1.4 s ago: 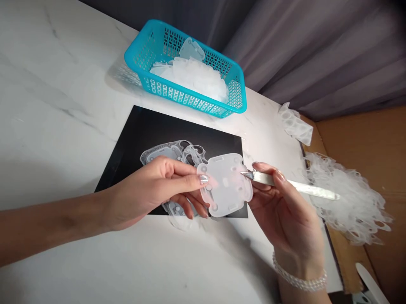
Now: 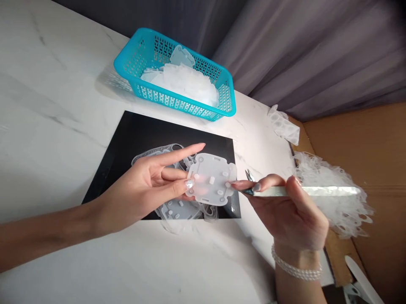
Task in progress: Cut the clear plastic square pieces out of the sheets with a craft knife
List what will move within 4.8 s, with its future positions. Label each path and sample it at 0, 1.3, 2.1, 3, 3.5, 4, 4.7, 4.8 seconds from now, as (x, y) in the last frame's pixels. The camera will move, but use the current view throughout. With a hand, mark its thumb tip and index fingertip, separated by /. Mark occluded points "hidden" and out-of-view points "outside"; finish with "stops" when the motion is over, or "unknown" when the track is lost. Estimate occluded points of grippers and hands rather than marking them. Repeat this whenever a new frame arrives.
white craft knife: (301, 192) (279, 64) (286, 175) (290, 145) (308, 177) (259, 159) (303, 191) (309, 196)
clear plastic square piece: (180, 208) (180, 208) (180, 208) (181, 204) (194, 187) (191, 185) (186, 182) (185, 183)
clear plastic square piece: (152, 155) (152, 155) (152, 155) (161, 170) (179, 153) (177, 149) (174, 149) (174, 150)
clear plastic sheet frame: (184, 156) (184, 156) (192, 175) (195, 162) (208, 155) (206, 153) (209, 159) (209, 161)
left hand: (194, 179)/(198, 142) (169, 151)/(187, 141) (199, 140)/(198, 142) (202, 132)/(203, 135) unknown
right hand: (290, 178)/(263, 191) (253, 47)/(223, 60) (267, 161)/(249, 170) (285, 129)/(268, 139) (289, 152)/(259, 152) (239, 142)/(220, 146) unknown

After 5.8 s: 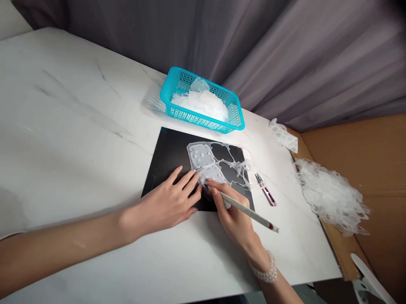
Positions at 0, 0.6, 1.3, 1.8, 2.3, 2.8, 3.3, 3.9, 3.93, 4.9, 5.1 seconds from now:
white craft knife: (242, 209) (229, 216) (235, 223) (236, 222) (218, 227) (325, 207) (326, 259) (265, 216) (265, 216) (327, 251) (324, 246)
clear plastic square piece: (211, 176) (211, 176) (211, 176) (211, 176) (211, 176) (283, 174) (208, 192) (209, 198) (209, 198) (233, 193) (234, 196)
clear plastic sheet frame: (224, 163) (224, 163) (224, 163) (224, 163) (224, 163) (238, 171) (254, 163) stops
left hand: (196, 206)/(202, 185) (195, 204)/(201, 185) (194, 205)/(205, 186) (195, 204)/(203, 187) (198, 211)/(201, 190) (197, 210)/(203, 189) (218, 162)/(224, 183) (227, 195)/(221, 200) (228, 195)/(220, 201) (247, 184)/(249, 183) (246, 181)/(245, 178)
right hand: (214, 191)/(205, 184) (211, 193)/(200, 187) (213, 197)/(205, 190) (213, 196)/(205, 189) (205, 200)/(193, 186) (302, 182)/(304, 182) (250, 209)/(233, 202) (230, 189)/(251, 198) (230, 189)/(250, 198) (258, 188)/(293, 222) (258, 187)/(294, 221)

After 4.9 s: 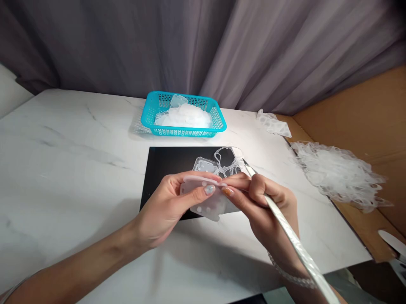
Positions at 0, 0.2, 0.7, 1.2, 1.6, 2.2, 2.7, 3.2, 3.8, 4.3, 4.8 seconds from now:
white craft knife: (289, 232) (286, 228) (290, 209) (283, 193) (282, 194) (271, 202) (271, 203) (278, 188) (240, 176) (249, 202) (225, 167)
clear plastic square piece: (205, 196) (206, 199) (213, 183) (217, 176) (218, 174) (204, 175) (206, 179) (177, 107) hidden hidden hidden
clear plastic square piece: (206, 167) (206, 167) (206, 167) (206, 167) (206, 167) (206, 167) (206, 167) (206, 167) (209, 174) (198, 166) (192, 163)
clear plastic sheet frame: (227, 163) (227, 163) (227, 163) (227, 163) (227, 163) (227, 163) (227, 163) (227, 163) (225, 174) (219, 169) (210, 161)
left hand: (215, 185)/(220, 183) (213, 183)/(216, 180) (209, 180)/(218, 169) (205, 177)/(216, 169) (202, 172)/(212, 165) (199, 169)/(207, 157) (200, 173)/(209, 158) (177, 111)/(179, 91) (205, 160)/(205, 155) (192, 163)/(193, 159) (203, 195)/(195, 178)
right hand: (226, 187)/(263, 211) (226, 185)/(264, 210) (232, 172)/(261, 189) (234, 167)/(259, 181) (235, 167)/(259, 183) (232, 173)/(252, 187) (226, 176)/(250, 186) (242, 163)/(253, 176) (229, 171)/(233, 175) (230, 185)/(222, 186) (202, 172)/(195, 174)

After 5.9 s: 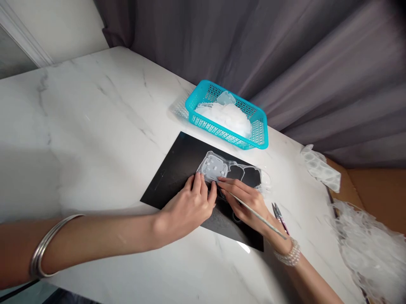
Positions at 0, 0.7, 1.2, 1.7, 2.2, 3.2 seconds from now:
white craft knife: (252, 211) (230, 214) (263, 203) (313, 187) (318, 189) (284, 132)
clear plastic square piece: (214, 167) (214, 167) (226, 170) (245, 174) (243, 175) hidden
clear plastic sheet frame: (240, 177) (240, 177) (227, 204) (238, 213) stops
left hand: (209, 200)/(213, 181) (208, 201)/(207, 182) (210, 201)/(213, 181) (229, 174)/(239, 187) (228, 171)/(234, 189) (210, 184)/(220, 166)
right hand: (227, 194)/(215, 185) (215, 186)/(202, 177) unknown

